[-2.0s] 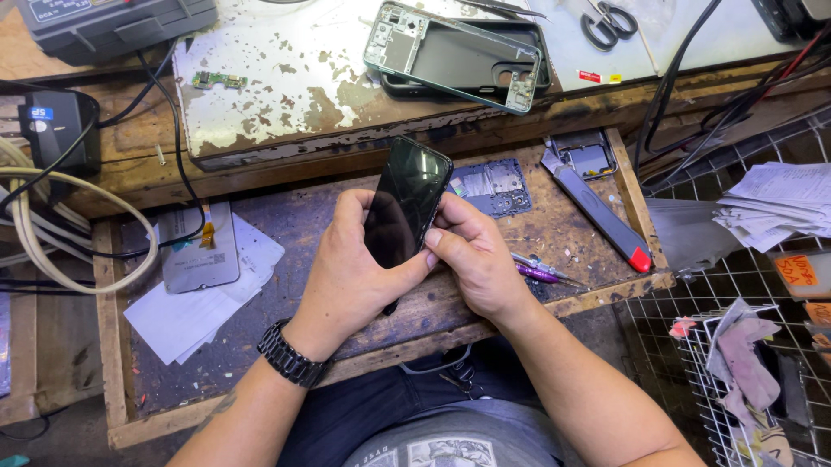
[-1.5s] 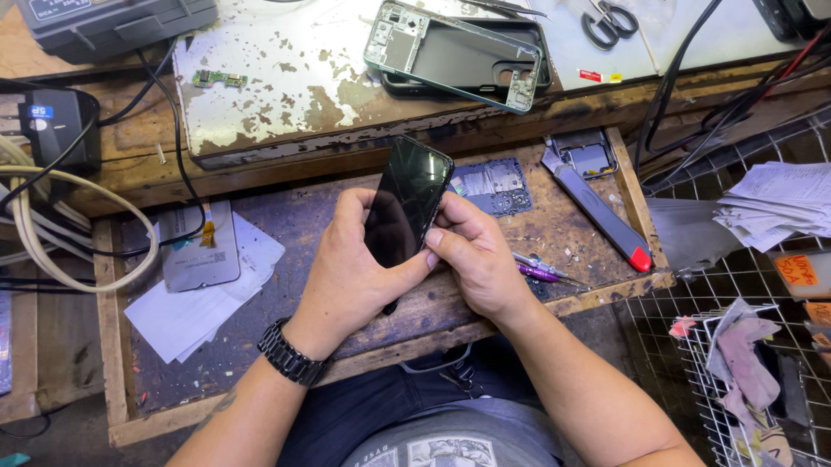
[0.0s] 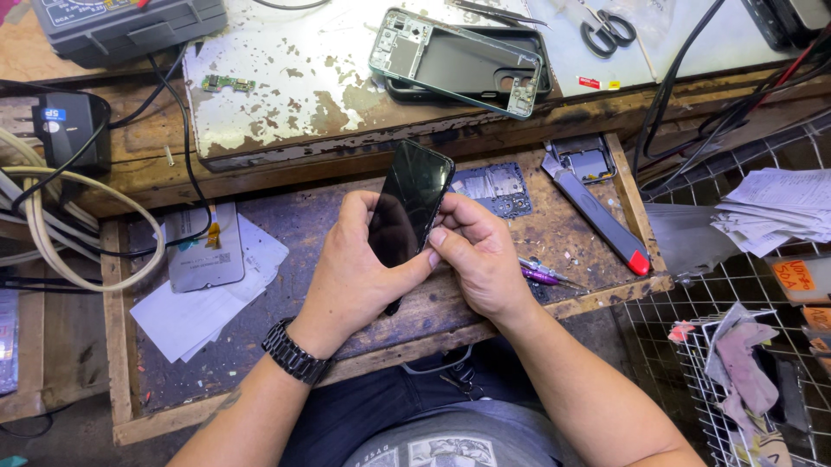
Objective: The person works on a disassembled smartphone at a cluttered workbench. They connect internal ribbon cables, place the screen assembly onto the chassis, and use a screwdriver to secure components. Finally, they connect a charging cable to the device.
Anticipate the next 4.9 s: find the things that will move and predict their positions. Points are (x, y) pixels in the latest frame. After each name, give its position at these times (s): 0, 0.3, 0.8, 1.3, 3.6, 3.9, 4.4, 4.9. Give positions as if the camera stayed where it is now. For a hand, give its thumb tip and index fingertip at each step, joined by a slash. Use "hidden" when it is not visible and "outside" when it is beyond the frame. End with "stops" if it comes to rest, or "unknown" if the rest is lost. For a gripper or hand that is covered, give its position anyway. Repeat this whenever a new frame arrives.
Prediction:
disassembled smartphone with black screen: (408, 215) (407, 216) (407, 216) (406, 214) (411, 197) (387, 196) (362, 204) (386, 219)
left hand: (435, 257)/(384, 206) (434, 256)/(382, 208) (434, 255)/(384, 209) (433, 253)/(381, 208) (429, 243)/(384, 184) (418, 231)/(366, 181) (392, 229)/(368, 171) (409, 240)/(386, 180)

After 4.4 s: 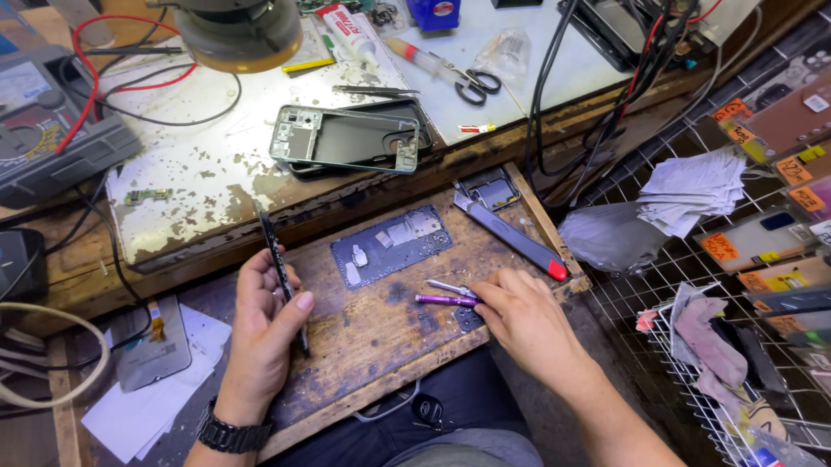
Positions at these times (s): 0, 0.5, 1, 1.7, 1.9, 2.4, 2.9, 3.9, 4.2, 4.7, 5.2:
disassembled smartphone with black screen: (282, 279) (303, 288) stops
purple precision screwdriver: (453, 301) (444, 314) (446, 300) (380, 267) (377, 268) stops
silver precision screwdriver: (454, 288) (453, 294) (461, 271) stops
left hand: (311, 295)/(286, 248) (324, 302)/(301, 253) (337, 306)/(306, 260) (348, 304)/(309, 263) stops
right hand: (477, 310)/(475, 289) (478, 301)/(470, 280) (468, 309)/(465, 292) (361, 275)/(367, 258) stops

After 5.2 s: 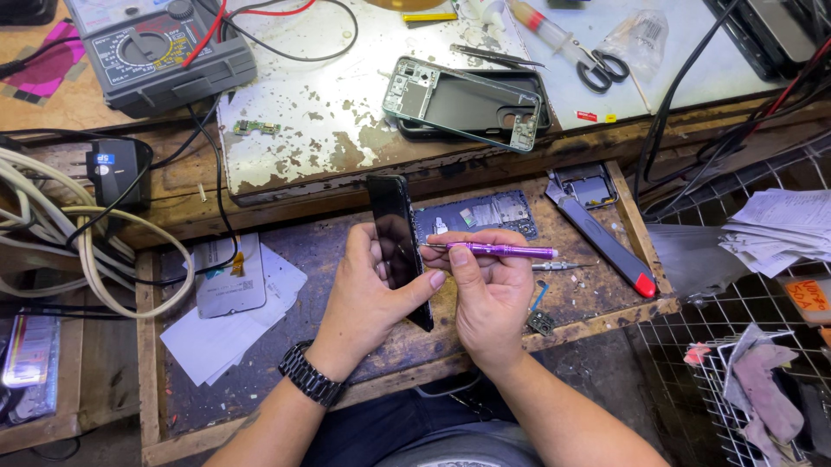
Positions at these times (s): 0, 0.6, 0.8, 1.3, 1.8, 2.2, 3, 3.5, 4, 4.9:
disassembled smartphone with black screen: (399, 250) (404, 249) (408, 246) (425, 239) (434, 225) (433, 222) (430, 224) (413, 250) (399, 302) (412, 310)
purple precision screwdriver: (496, 249) (501, 244) (500, 244) (501, 245) (493, 242) (493, 243) (532, 253) (568, 289) (522, 294) (458, 336)
left hand: (437, 276)/(399, 231) (440, 274)/(400, 233) (441, 274)/(397, 231) (436, 275)/(382, 237) (430, 279)/(373, 239) (427, 279)/(370, 234) (422, 283)/(370, 233) (391, 287)/(408, 250) (385, 326)/(393, 308) (410, 359)/(413, 280)
right hand: (459, 252)/(473, 235) (462, 245)/(476, 231) (462, 244)/(475, 230) (462, 243)/(476, 230) (457, 238)/(471, 227) (458, 237)/(471, 227) (505, 245)/(506, 241) (547, 284)/(545, 273) (502, 298)/(495, 284) (469, 338)/(440, 305)

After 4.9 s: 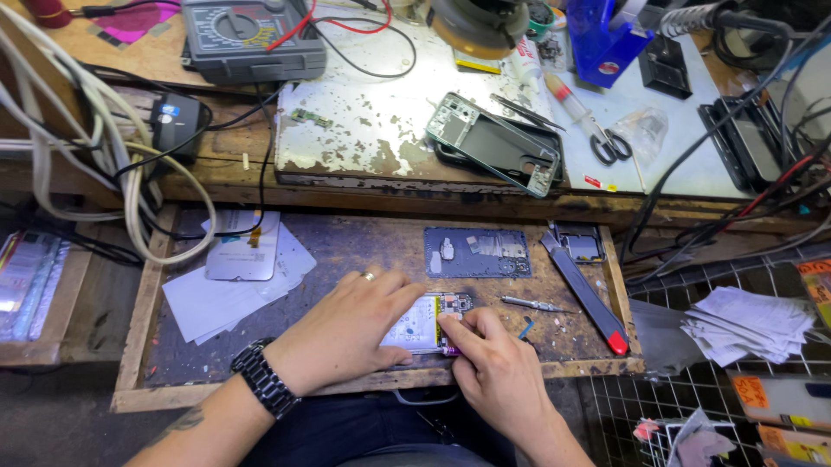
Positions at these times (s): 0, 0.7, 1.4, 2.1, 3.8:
purple precision screwdriver: (453, 350) (473, 349) (473, 360) (474, 370) hidden
left hand: (407, 361)/(426, 288) (405, 361)/(416, 302) (407, 359)/(420, 306) (408, 361)/(422, 306) (162, 296)/(157, 288)
right hand: (462, 355)/(443, 318) (473, 351)/(469, 323) (467, 361)/(474, 346) (469, 367)/(475, 352) (489, 281)/(481, 267)

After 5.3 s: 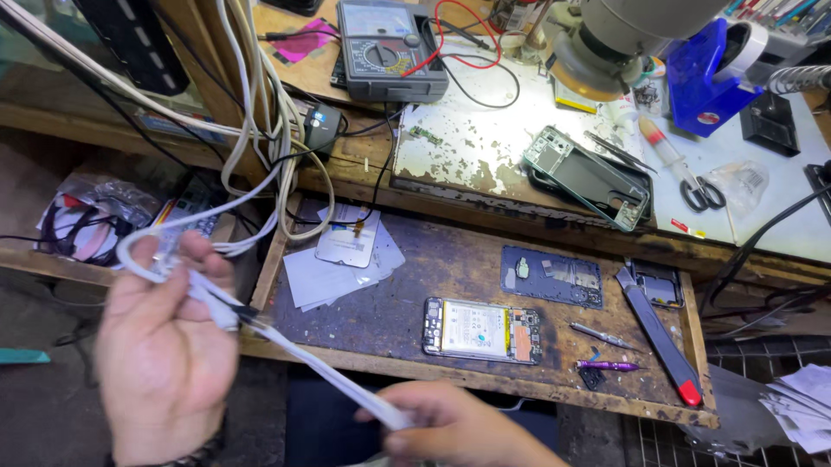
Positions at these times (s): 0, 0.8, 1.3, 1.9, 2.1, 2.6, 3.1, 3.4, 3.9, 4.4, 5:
white charging cable bunch: (305, 357) (461, 398) (448, 391) (443, 388) (442, 394) (394, 353) (392, 332) (398, 330) (406, 325) (415, 321) (420, 322)
left hand: (181, 270)/(168, 241) (466, 409)/(468, 369) (432, 397)/(436, 378) (423, 386)/(436, 397) (425, 391)/(437, 394) (386, 355)/(384, 347) (386, 336)/(384, 333) (390, 336)/(386, 333) (389, 335)/(396, 325) (394, 329)/(402, 322) (397, 329)/(401, 328)
right hand: (392, 447)/(367, 426) (496, 407)/(464, 394) (509, 401)/(486, 385) (531, 386)/(513, 369) (519, 391)/(506, 380) (464, 443)/(447, 427) (482, 370)/(479, 336) (475, 353)/(472, 314) (473, 357)/(472, 315) stops

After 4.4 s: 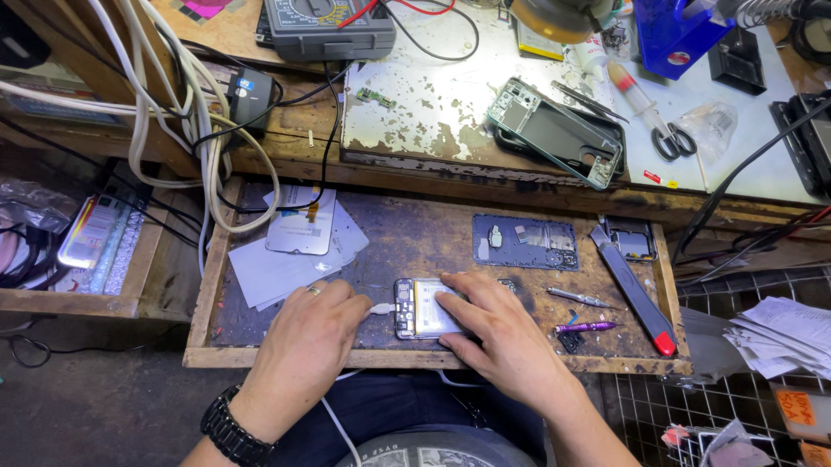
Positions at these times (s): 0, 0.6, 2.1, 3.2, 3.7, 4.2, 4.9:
disassembled smartphone with black screen: (454, 309) (454, 309) (453, 314) (455, 314) (457, 331) (461, 341) (460, 341)
white charging cable bunch: (379, 309) (384, 310) (391, 316) (370, 385) (399, 341) (373, 433) (375, 438)
left hand: (356, 321)/(365, 311) (360, 320)/(365, 318) (390, 338)/(390, 300) (420, 354)/(426, 303) (427, 372)/(424, 331) (415, 387)/(425, 340) (415, 367)/(418, 343)
right hand: (444, 342)/(441, 295) (443, 342)/(439, 297) (489, 346)/(497, 303) (518, 345)/(527, 320) (518, 361)/(521, 323) (521, 357)/(518, 330) (513, 354)/(518, 339)

